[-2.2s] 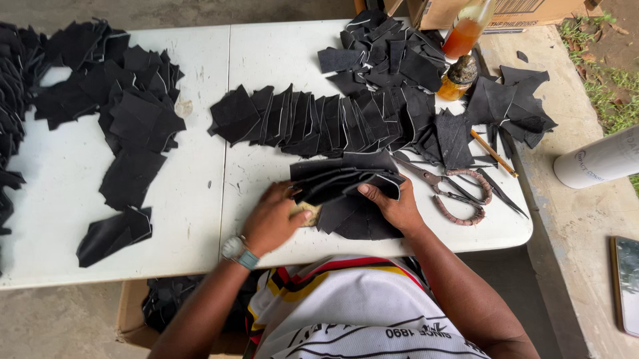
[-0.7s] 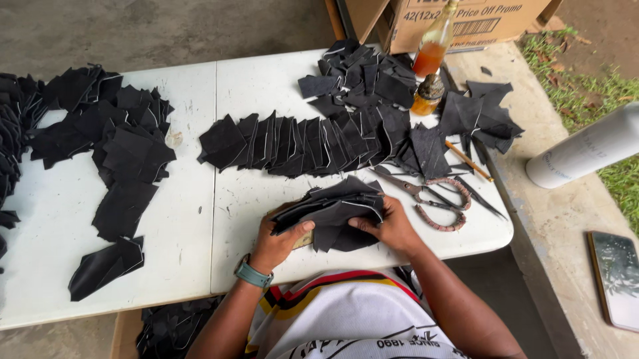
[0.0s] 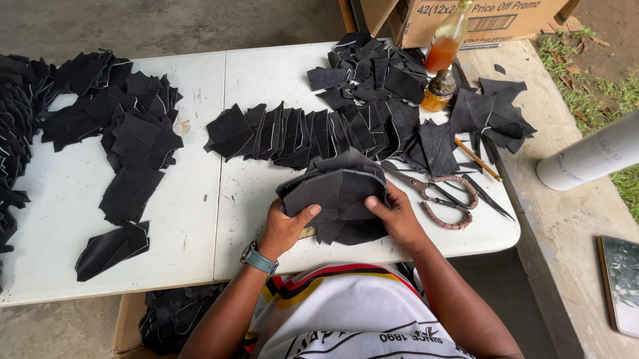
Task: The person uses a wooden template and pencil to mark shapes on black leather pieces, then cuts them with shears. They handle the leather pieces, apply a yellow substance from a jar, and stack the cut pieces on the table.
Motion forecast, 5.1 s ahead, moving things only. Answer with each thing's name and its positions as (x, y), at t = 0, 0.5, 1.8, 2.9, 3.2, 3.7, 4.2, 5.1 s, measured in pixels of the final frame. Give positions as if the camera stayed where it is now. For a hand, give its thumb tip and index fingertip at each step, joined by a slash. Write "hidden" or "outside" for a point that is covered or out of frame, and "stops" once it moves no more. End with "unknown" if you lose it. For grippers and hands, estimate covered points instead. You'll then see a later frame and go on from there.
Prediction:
stack of black leather panels: (334, 189) (306, 188) (216, 206) stops
black patchwork leather panel: (349, 231) (349, 231) (366, 191) (334, 203) (334, 207) (321, 228) (321, 202) (326, 197)
yellow wooden template: (308, 232) (308, 232) (308, 232) (328, 210) (390, 174) (357, 193) (349, 197) (345, 193)
left hand: (317, 207)/(317, 197) (292, 193)/(293, 183) (319, 205)/(324, 191) (301, 201)/(299, 197) (302, 205)/(301, 199) (295, 196)/(304, 186) (305, 200)/(303, 183) (300, 193)/(300, 175)
right hand: (367, 199)/(363, 179) (361, 169)/(348, 175) (398, 188)/(395, 176) (376, 186)/(365, 175) (450, 165)/(446, 158) (410, 180)/(406, 175) (399, 182)/(395, 178) (385, 186)/(380, 176)

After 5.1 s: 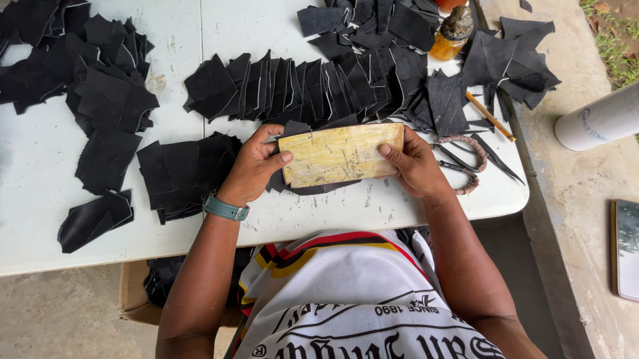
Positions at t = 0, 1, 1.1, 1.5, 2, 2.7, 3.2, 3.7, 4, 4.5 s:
black patchwork leather panel: (319, 160) (281, 128) (293, 134) (341, 178) (342, 179) (344, 174) (352, 185) (353, 168) (358, 168) (365, 175)
yellow wooden template: (341, 155) (358, 174) (341, 182) (327, 193) stops
left hand: (291, 155)/(292, 134) (247, 129)/(244, 108) (255, 133)/(253, 112) (311, 168)/(311, 150) (303, 168)/(297, 156) (316, 213)/(319, 160) (325, 181)/(312, 158) (344, 166)/(342, 141) (351, 164)/(359, 149) (364, 170)/(367, 150)
right hand: (386, 147)/(381, 135) (404, 161)/(398, 152) (389, 164)/(386, 156) (403, 145)/(377, 155) (396, 179)/(396, 153) (390, 202)/(396, 165) (377, 175)/(386, 164) (386, 147)/(388, 142) (381, 176)/(370, 152) (380, 171)/(373, 152)

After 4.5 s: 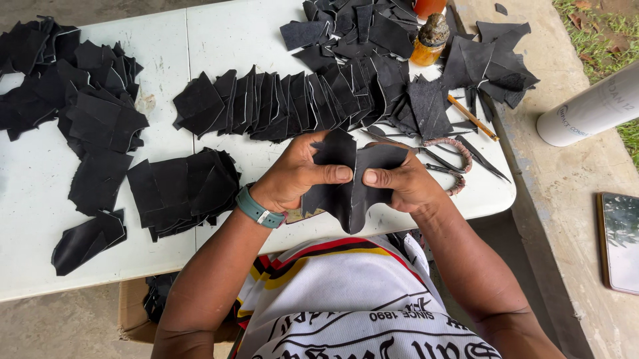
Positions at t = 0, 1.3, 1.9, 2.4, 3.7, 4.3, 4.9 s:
black patchwork leather panel: (352, 179) (339, 188) (353, 188) (350, 184) (357, 178) stops
left hand: (350, 175)/(352, 155) (334, 161)/(336, 151) (344, 176)/(340, 155) (342, 169)/(335, 147) (344, 155)/(345, 153) stops
right hand: (368, 175)/(360, 156) (356, 185)/(358, 162) (361, 176)/(359, 169) (358, 172)/(357, 165) (357, 154)/(358, 152) (355, 156)/(359, 153) (356, 163)/(356, 152)

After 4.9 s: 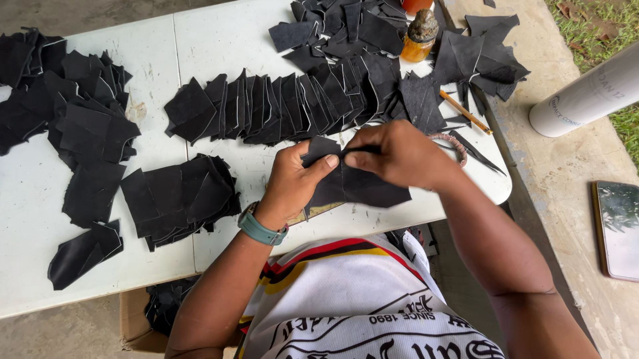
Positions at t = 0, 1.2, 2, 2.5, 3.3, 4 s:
black patchwork leather panel: (349, 179) (357, 113) (333, 120) (339, 114) (328, 171) (330, 170)
left hand: (336, 158)/(340, 154) (296, 149)/(318, 123) (326, 142)/(324, 133) (326, 143)/(321, 130) (307, 185)/(301, 147) (315, 196)/(308, 166)
right hand: (351, 165)/(351, 155) (365, 153)/(362, 147) (341, 156)/(343, 144) (347, 137)/(355, 111) (363, 174)/(380, 144) (332, 212)/(328, 182)

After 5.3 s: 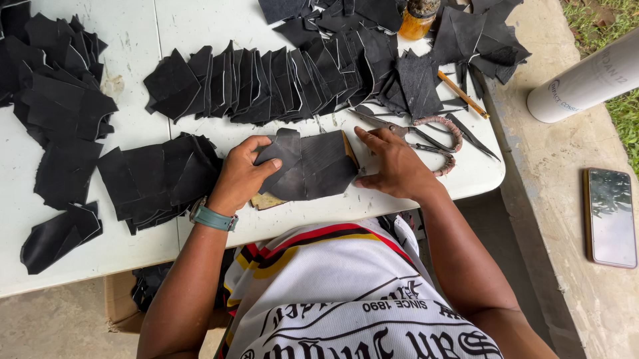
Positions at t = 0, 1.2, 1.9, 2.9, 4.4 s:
black patchwork leather panel: (307, 166) (305, 163) (305, 161) (305, 162) (298, 176)
yellow wooden template: (270, 199) (270, 199) (270, 199) (270, 199) (385, 122)
orange pencil: (463, 95) (451, 87) (363, 143) (338, 146) (483, 96)
left hand: (280, 162)/(275, 139) (273, 157)/(272, 142) (277, 156)/(271, 143) (268, 178)/(266, 148) (266, 159)/(262, 155)
right hand: (360, 186)/(359, 127) (458, 94)/(454, 87) (348, 161)/(354, 130) (332, 175)/(335, 133) (459, 116)/(460, 100)

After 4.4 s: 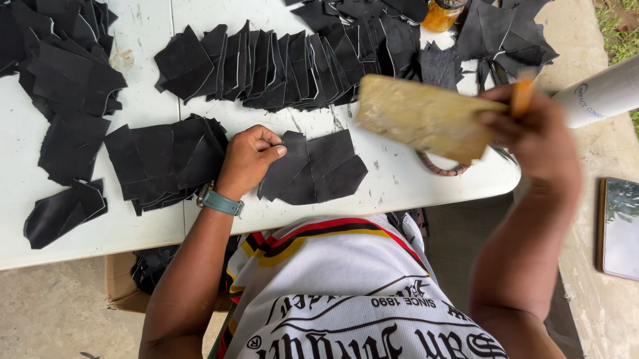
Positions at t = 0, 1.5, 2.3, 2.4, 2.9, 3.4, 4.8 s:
black patchwork leather panel: (313, 168) (320, 168) (320, 169) (320, 169) (324, 169) (332, 166) (325, 164)
yellow wooden template: (427, 119) (333, 163) (307, 168) (307, 169) (315, 172) (317, 166) (344, 159)
orange pencil: (522, 97) (394, 118) (380, 112) (372, 118) (368, 117) (376, 115) (405, 132)
left hand: (283, 149)/(278, 144) (290, 172)/(276, 152) (260, 157)/(260, 148) (261, 159)/(260, 150) (278, 170)/(268, 155) (283, 160)/(274, 145) (298, 152)/(290, 139)
right hand: (488, 116)/(490, 100) (375, 138)/(374, 130) (365, 125)/(366, 123) (357, 135)/(362, 122) (356, 136)/(364, 134) (367, 134)/(371, 129) (396, 149)/(389, 140)

